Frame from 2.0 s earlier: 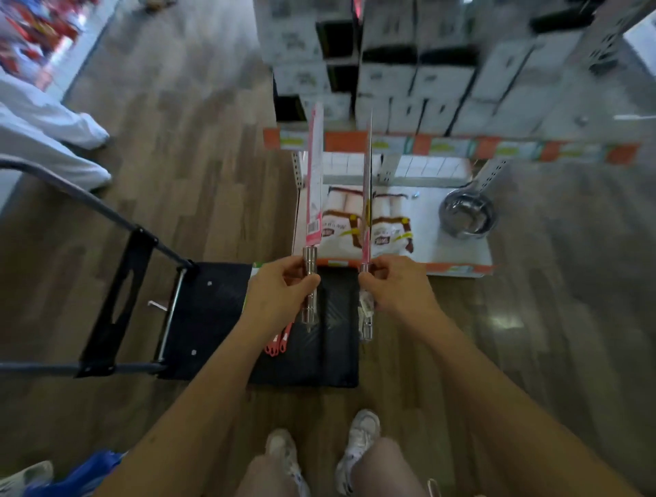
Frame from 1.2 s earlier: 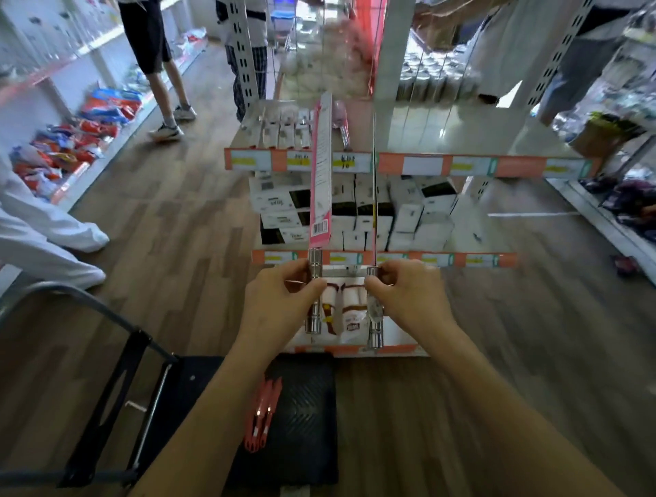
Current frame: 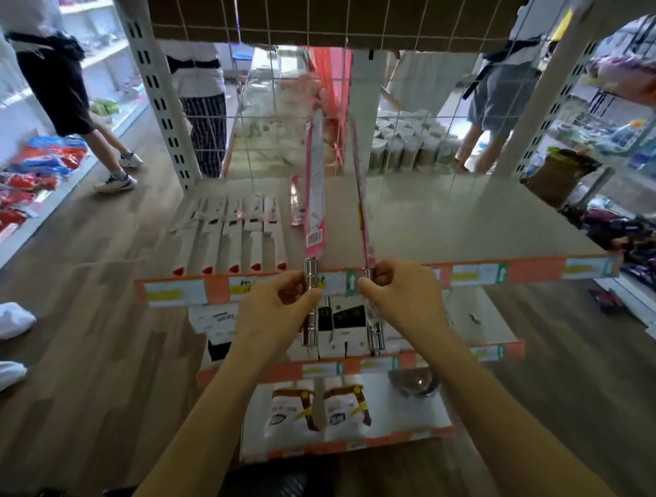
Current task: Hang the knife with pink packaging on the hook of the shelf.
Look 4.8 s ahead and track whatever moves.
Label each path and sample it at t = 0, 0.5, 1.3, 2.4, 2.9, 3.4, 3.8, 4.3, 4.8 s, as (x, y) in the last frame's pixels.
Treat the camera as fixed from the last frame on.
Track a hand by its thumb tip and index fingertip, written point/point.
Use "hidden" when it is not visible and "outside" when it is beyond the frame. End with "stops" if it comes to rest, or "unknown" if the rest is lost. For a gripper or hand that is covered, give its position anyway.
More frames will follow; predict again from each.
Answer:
steel-handled knife in pink packaging: (366, 238) (356, 205) (338, 220) (326, 214) (327, 216) (328, 205) stops
steel-handled knife in pink packaging: (315, 232) (318, 198) (290, 196) (286, 195) (288, 198) (315, 200) (330, 196) (353, 206) (350, 216)
left hand: (321, 285)/(322, 277) (326, 243)/(328, 235) (302, 234)/(301, 230) (298, 233)/(298, 228) (300, 233)/(295, 227) (319, 239)/(327, 230) (332, 235)/(342, 225) (353, 238)/(345, 217) (372, 255)/(367, 247)
right hand: (361, 272)/(372, 281) (362, 244)/(371, 236) (343, 234)/(339, 243) (314, 223)/(321, 237) (320, 228)/(326, 231) (322, 192)/(312, 206) (328, 196)/(320, 196) (352, 205)/(352, 205) (349, 212)/(350, 216)

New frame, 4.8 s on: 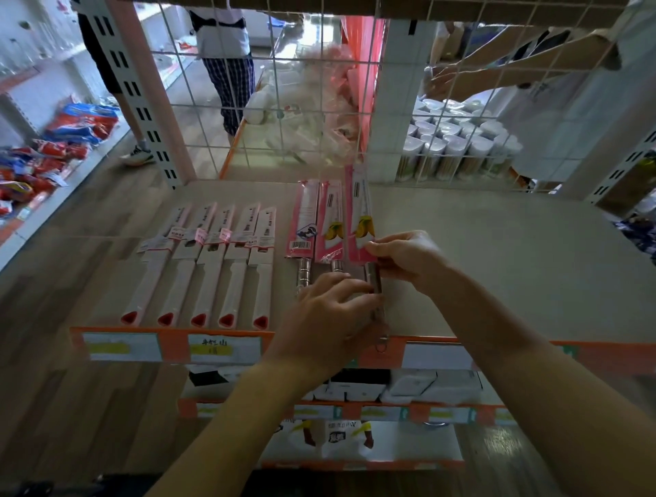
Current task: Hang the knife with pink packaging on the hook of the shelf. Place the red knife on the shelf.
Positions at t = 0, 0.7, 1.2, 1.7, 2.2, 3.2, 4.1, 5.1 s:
steel-handled knife in pink packaging: (363, 249) (361, 254) (365, 254) (365, 253) (360, 254) (356, 246) (352, 265) (352, 265)
left hand: (382, 324)/(378, 302) (354, 323)/(344, 304) (357, 320)/(345, 303) (360, 314)/(348, 303) (355, 317)/(346, 304) (294, 344)/(297, 305) outside outside
right hand: (362, 246)/(364, 248) (355, 250)/(367, 249) (365, 246)/(365, 247) (366, 245)/(369, 247) (360, 244)/(365, 246) (342, 268)/(343, 254) outside outside

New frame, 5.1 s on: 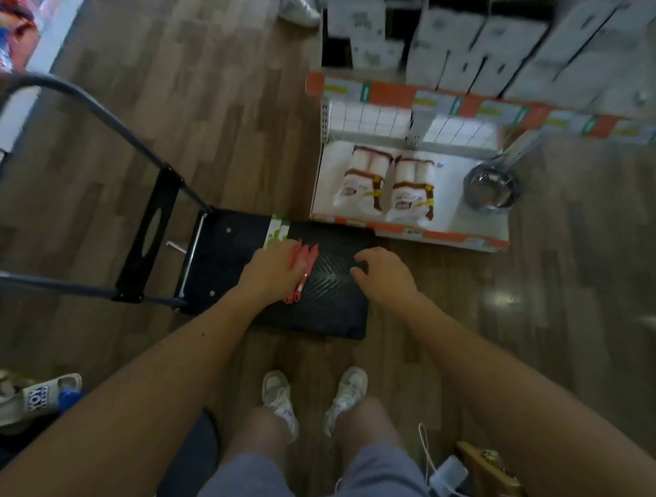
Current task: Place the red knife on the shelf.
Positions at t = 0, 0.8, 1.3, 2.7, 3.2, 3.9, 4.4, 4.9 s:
red knife with sheath: (298, 270) (298, 270) (298, 270) (303, 248) (302, 226) (413, 101) outside outside
red knife with sheath: (306, 273) (306, 273) (306, 273) (327, 257) (340, 238) (516, 123) (649, 13) outside
left hand: (306, 257)/(296, 248) (294, 289)/(285, 277) (299, 287)/(288, 277) (303, 261)/(299, 258) (306, 246)/(306, 243) (421, 151)/(437, 133) (531, 46)/(584, 17) outside
right hand: (352, 264)/(357, 260) (302, 287)/(304, 291) (296, 281)/(308, 279) (323, 268)/(328, 273) (334, 255)/(342, 254) (474, 183)/(508, 181) (574, 104)/(616, 101) outside

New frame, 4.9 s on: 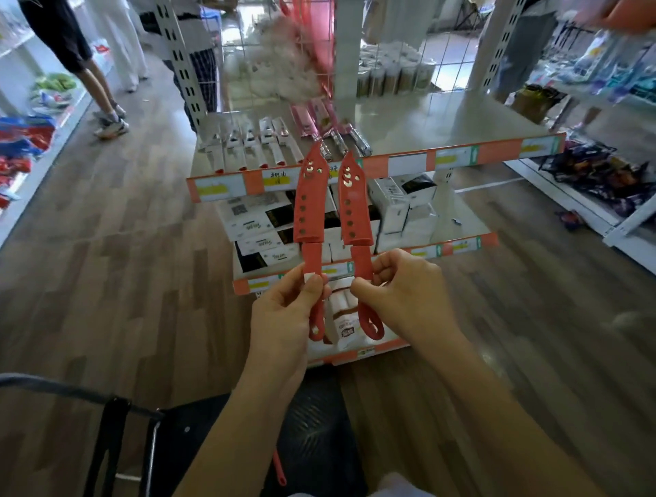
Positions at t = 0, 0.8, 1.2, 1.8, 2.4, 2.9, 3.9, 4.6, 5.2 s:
red knife with sheath: (311, 234) (379, 111) (382, 100) (374, 118) (376, 130) (380, 127) (382, 128) (387, 123) (384, 131)
red knife with sheath: (358, 239) (405, 123) (405, 106) (405, 105) (406, 111) (403, 117) (400, 124) (404, 121) (399, 128)
left hand: (320, 272)/(328, 261) (389, 132)/(393, 125) (394, 116)/(399, 111) (388, 121)/(386, 123) (390, 138)/(382, 137) (397, 130)/(379, 119) (399, 133)/(392, 128) (402, 125)/(392, 117) (380, 180)/(369, 162)
right hand: (349, 275)/(364, 270) (401, 146)/(411, 148) (402, 125)/(412, 122) (406, 122)/(410, 121) (405, 125)/(410, 129) (403, 127)/(408, 138) (400, 134)/(407, 135) (411, 126)/(413, 127) (394, 186)/(397, 178)

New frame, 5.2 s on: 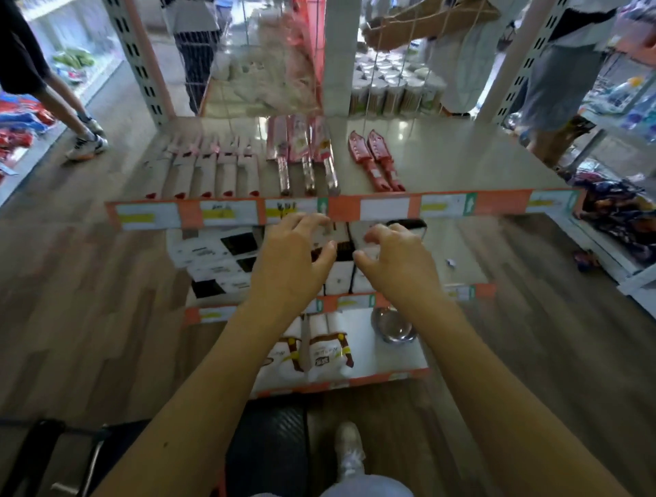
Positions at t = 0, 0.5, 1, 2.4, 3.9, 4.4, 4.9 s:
red knife with sheath: hidden hidden hidden (210, 476) (203, 485) (203, 476) (200, 466)
red knife with sheath: hidden hidden hidden (219, 490) (220, 484) (228, 473) (233, 460)
left hand: (333, 237)/(325, 210) (228, 417)/(227, 378) outside (219, 496)/(212, 478) outside (216, 489)/(209, 495) (213, 486)/(205, 487)
right hand: (355, 243)/(364, 229) (263, 418)/(280, 393) outside outside/(238, 490) outside/(234, 491) (230, 494)/(234, 492) (234, 482)/(238, 478)

